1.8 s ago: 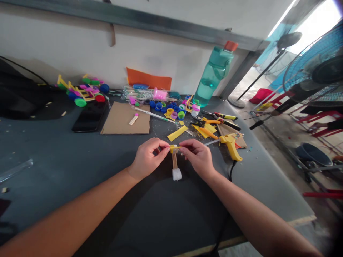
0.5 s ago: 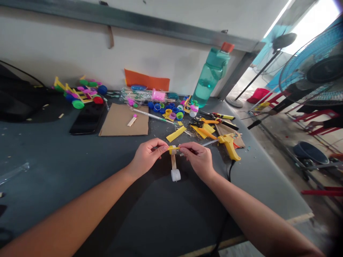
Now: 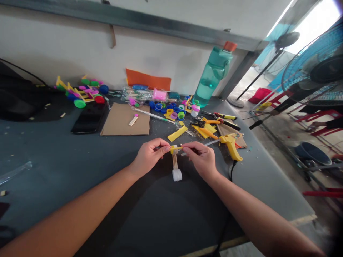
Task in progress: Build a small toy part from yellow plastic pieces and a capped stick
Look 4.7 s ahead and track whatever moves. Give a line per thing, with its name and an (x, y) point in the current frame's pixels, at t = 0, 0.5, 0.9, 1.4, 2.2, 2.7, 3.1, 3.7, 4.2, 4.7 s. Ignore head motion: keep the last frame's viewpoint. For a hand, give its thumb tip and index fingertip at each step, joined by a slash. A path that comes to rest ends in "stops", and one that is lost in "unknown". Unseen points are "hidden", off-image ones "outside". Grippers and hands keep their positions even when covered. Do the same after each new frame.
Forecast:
thin yellow plastic strip: (176, 148) (176, 149) (176, 149) (176, 148) (175, 146) (146, 122) (143, 121) (147, 121) (156, 119) (155, 120)
wooden stick with white and yellow caps: (175, 163) (175, 163) (175, 163) (175, 163) (175, 163) (164, 157) (163, 141) (158, 134) stops
left hand: (172, 147)/(171, 150) (171, 146)/(170, 150) (171, 146)/(169, 150) (171, 146)/(170, 149) (171, 146)/(171, 150) (144, 123)/(145, 127) (139, 123)/(141, 126) (143, 123)/(145, 127) (152, 118)/(153, 121) (150, 120)/(150, 123)
right hand: (184, 148)/(181, 148) (184, 149)/(181, 149) (184, 148)/(181, 149) (183, 149)/(181, 149) (180, 146)/(181, 146) (169, 174)/(165, 167) (163, 158)/(163, 148) (167, 114)/(165, 116) (162, 119)/(160, 118) (161, 120)/(160, 121)

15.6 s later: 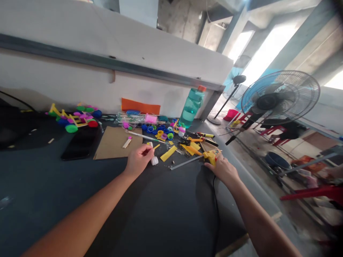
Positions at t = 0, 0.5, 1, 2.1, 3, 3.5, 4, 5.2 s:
yellow hot glue gun: (211, 156) (220, 150) (179, 160) (178, 160) (179, 161) (180, 160) (179, 160) (181, 159)
right hand: (207, 163)/(217, 159) (213, 155)/(210, 155) (174, 166)/(171, 169) (173, 166)/(172, 175) (173, 167)/(172, 176) (174, 166)/(174, 175) (173, 166)/(173, 175) (176, 163)/(174, 171)

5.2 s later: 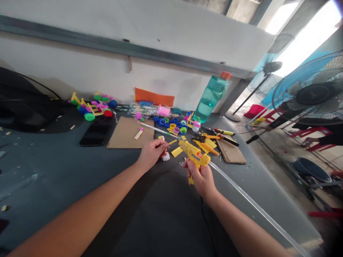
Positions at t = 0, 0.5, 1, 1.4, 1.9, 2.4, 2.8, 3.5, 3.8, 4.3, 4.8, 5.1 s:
thin yellow plastic strip: (172, 143) (160, 132) (157, 132) (159, 134) (160, 136) stops
yellow hot glue gun: (195, 156) (246, 143) (232, 155) (228, 156) (229, 159) stops
left hand: (170, 144)/(169, 148) (160, 135)/(159, 136) (157, 135)/(155, 136) (157, 136)/(157, 138) (158, 138)/(157, 139) (156, 137)/(158, 137) stops
right hand: (188, 160)/(185, 168) (233, 144)/(231, 147) (228, 159)/(237, 158) (225, 161)/(230, 164) (171, 128)/(170, 135) (167, 131)/(166, 136) (167, 132)/(166, 136) stops

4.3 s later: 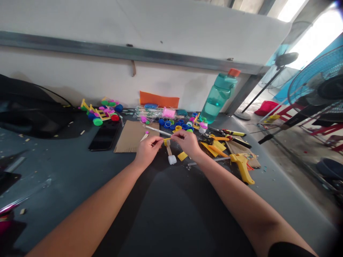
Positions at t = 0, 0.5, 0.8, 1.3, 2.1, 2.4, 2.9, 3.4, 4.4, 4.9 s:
right hand: (172, 137)/(171, 138) (173, 137)/(172, 139) (172, 137)/(172, 139) (174, 136)/(172, 138) (173, 140)/(174, 135) (166, 146)/(172, 139) (165, 144)/(170, 140) (166, 143)/(169, 144) (173, 138)/(171, 138) (175, 138)/(172, 136)

